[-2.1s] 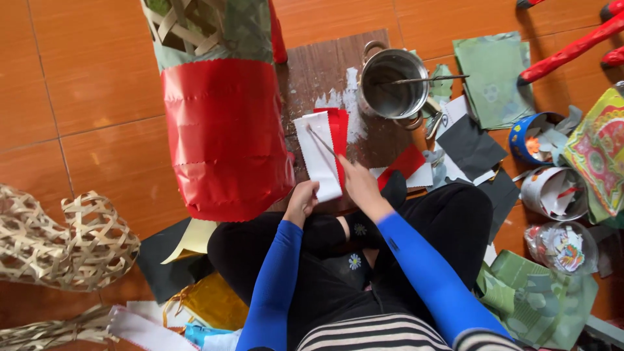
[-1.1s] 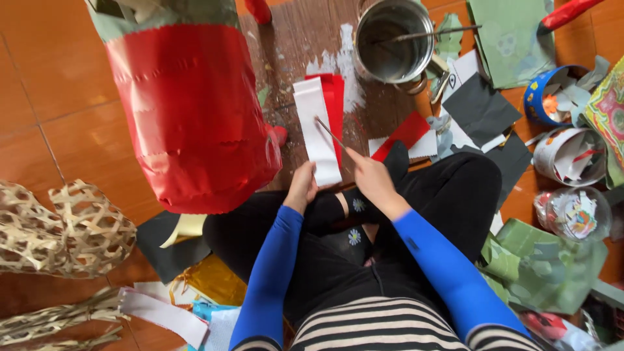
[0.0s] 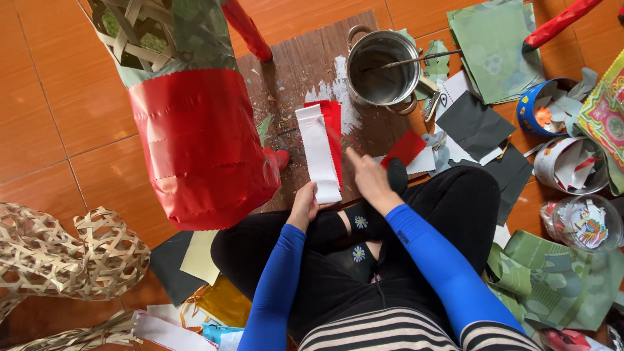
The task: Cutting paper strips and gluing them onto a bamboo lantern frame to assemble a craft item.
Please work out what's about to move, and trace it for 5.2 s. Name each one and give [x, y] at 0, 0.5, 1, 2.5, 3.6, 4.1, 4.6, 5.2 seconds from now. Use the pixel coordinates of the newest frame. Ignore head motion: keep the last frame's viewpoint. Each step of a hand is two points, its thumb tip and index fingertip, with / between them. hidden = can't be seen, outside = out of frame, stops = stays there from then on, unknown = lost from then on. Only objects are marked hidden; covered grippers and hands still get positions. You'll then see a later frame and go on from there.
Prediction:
bamboo horse frame partly covered in red paper: [193, 102] [193, 102] [193, 102] [155, 92] [175, 76] stops
thin glue brush stick: [338, 142] [384, 113] [384, 113] [384, 113] [364, 104] [337, 139] [321, 157] [349, 192]
red paper strip with white back: [320, 154] [329, 177] [279, 187] [175, 80] hidden hidden hidden hidden
red paper strip with white back: hidden [308, 135] [308, 135] [308, 135] [318, 145] [316, 145] [313, 145] [304, 137]
left hand: [318, 182]/[317, 178] [319, 182]/[327, 180] [233, 207]/[228, 199] [121, 104]/[130, 82] [318, 177]/[312, 177] [319, 174]/[311, 161] [322, 173]/[323, 168] [310, 164]/[314, 162]
right hand: [360, 166]/[346, 149] [344, 188]/[334, 185] [324, 175]/[316, 170] [210, 70]/[212, 59] [376, 137]/[377, 123] [362, 158]/[357, 148] [350, 184]/[337, 170] [370, 210]/[361, 201]

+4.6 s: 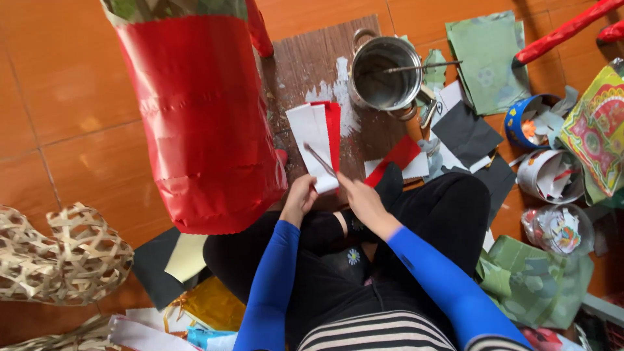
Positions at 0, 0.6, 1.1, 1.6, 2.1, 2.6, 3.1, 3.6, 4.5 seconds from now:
bamboo horse frame partly covered in red paper: [200, 88] [200, 88] [200, 88] [200, 88] [200, 88] [200, 88] [157, 42] [169, 121] [241, 250]
thin glue brush stick: [322, 162] [349, 198] [309, 128] [346, 116] [387, 104] stops
red paper strip with white back: [313, 148] [306, 138] [309, 146] [315, 154] [321, 189] [205, 179] [156, 27] [176, 120] hidden
left hand: [319, 177]/[319, 171] [308, 167]/[311, 165] [309, 177]/[310, 172] [312, 182]/[313, 176] [315, 191]/[302, 166] [170, 156]/[150, 148] [110, 18]/[131, 33] [138, 12]/[158, 36] [209, 119]/[223, 132]
right hand: [349, 190]/[337, 176] [370, 219]/[361, 209] [327, 155]/[317, 139] [344, 149]/[333, 131] [331, 184]/[328, 182] [312, 113]/[313, 112] [234, 17]/[236, 25] [241, 76]/[249, 91] [330, 235]/[303, 197]

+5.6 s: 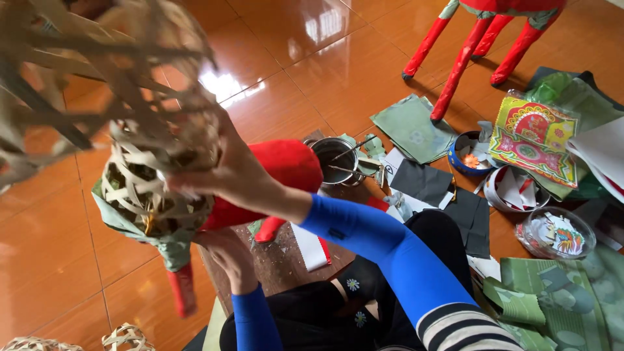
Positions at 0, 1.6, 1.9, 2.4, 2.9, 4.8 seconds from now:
bamboo horse frame partly covered in red paper: [180, 161] [234, 155] [233, 142] [210, 167] [229, 166] [255, 162]
thin glue brush stick: [345, 170] [345, 170] [345, 170] [345, 170] [345, 170] [290, 221]
red paper strip with white back: [310, 248] [310, 248] [310, 248] [310, 248] [310, 248] [289, 236]
left hand: [200, 236]/[197, 218] [257, 231]/[237, 220] [259, 228]/[228, 209] [254, 223]/[215, 199] [249, 225]/[197, 209] [301, 252]/[296, 252]
right hand: [177, 191]/[186, 99] [303, 202]/[297, 191] [265, 158]/[265, 151] [113, 124]/[113, 119] unknown

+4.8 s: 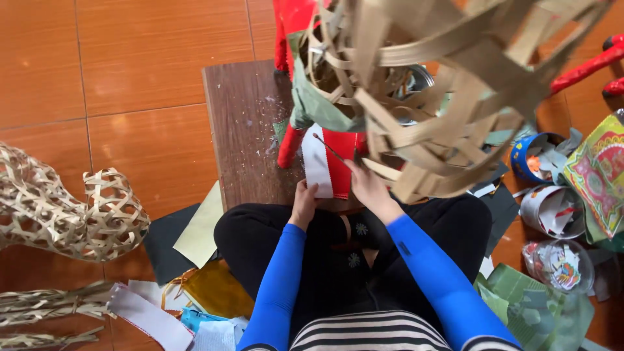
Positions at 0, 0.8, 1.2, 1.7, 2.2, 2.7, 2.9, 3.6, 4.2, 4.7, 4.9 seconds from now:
bamboo horse frame partly covered in red paper: [380, 73] [380, 73] [380, 73] [380, 73] [380, 73] [380, 73] [380, 73] [320, 2] [319, 12] [321, 13] [321, 29]
thin glue brush stick: [331, 150] [344, 203] [342, 169] [359, 151] [376, 134] [392, 118] stops
red paper strip with white back: [316, 161] [312, 154] [318, 156] [318, 160] [314, 161] [334, 180] [328, 176] [312, 123] [285, 108] [328, 129] [339, 138]
left hand: [318, 180]/[310, 177] [313, 176]/[314, 178] [319, 177]/[315, 177] [314, 195]/[319, 178] [304, 184]/[308, 172] [313, 187]/[318, 174] [294, 174]/[296, 168] [255, 62]/[265, 70] [263, 58]/[266, 60] [268, 95]/[260, 66] [274, 92]/[268, 57]
right hand: [348, 169]/[344, 167] [364, 228]/[353, 217] [363, 195]/[352, 181] [336, 168]/[327, 147] [384, 180]/[386, 170] [353, 182]/[343, 154] [345, 177]/[348, 168] [368, 71]/[359, 71] [355, 65]/[358, 68] [374, 100]/[370, 69] [372, 106]/[364, 69]

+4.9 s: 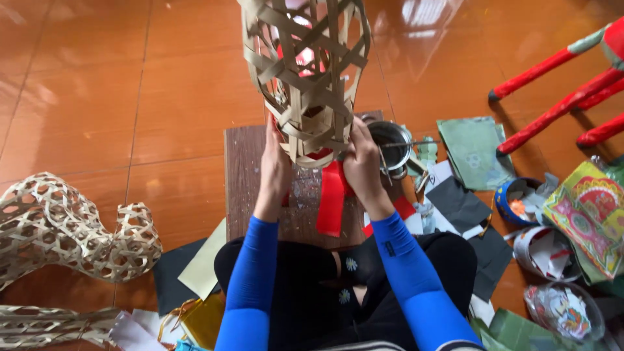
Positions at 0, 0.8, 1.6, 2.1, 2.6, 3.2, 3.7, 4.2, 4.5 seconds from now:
thin glue brush stick: [384, 166] [384, 166] [384, 166] [384, 166] [375, 162] [396, 179] [356, 188] [321, 196] [337, 241]
red paper strip with white back: [317, 154] [374, 122] stops
red paper strip with white back: [331, 200] [338, 203] [335, 217] [325, 209] [327, 211] [330, 210] [324, 212] [318, 201] [323, 202]
left hand: [274, 130]/[272, 110] [323, 225]/[317, 223] [313, 219]/[319, 210] [324, 225]/[317, 213] [325, 227]/[316, 213] [316, 219]/[313, 214] [322, 221]/[316, 216] [318, 221]/[319, 220] [325, 231]/[321, 219]
right hand: [351, 142]/[340, 114] [346, 237]/[349, 220] [334, 211]/[336, 208] [370, 196]/[365, 194] [388, 179]/[382, 174] [407, 206]/[402, 197] [356, 232]/[351, 221] [336, 216]/[329, 207] [362, 261]/[351, 251]

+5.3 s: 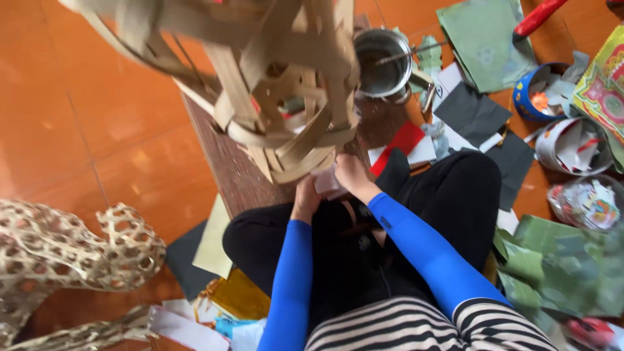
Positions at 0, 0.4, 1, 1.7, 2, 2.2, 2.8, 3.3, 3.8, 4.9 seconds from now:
red paper strip with white back: [329, 180] [330, 185] [325, 167] [324, 161] stops
right hand: [338, 162]/[334, 163] [343, 162]/[342, 169] [350, 167]/[341, 151] [416, 109]/[407, 108] [415, 137]/[400, 136] [383, 181]/[375, 182] [378, 197]/[377, 192] [381, 193]/[381, 186] [381, 194]/[382, 184] [378, 194]/[377, 191]

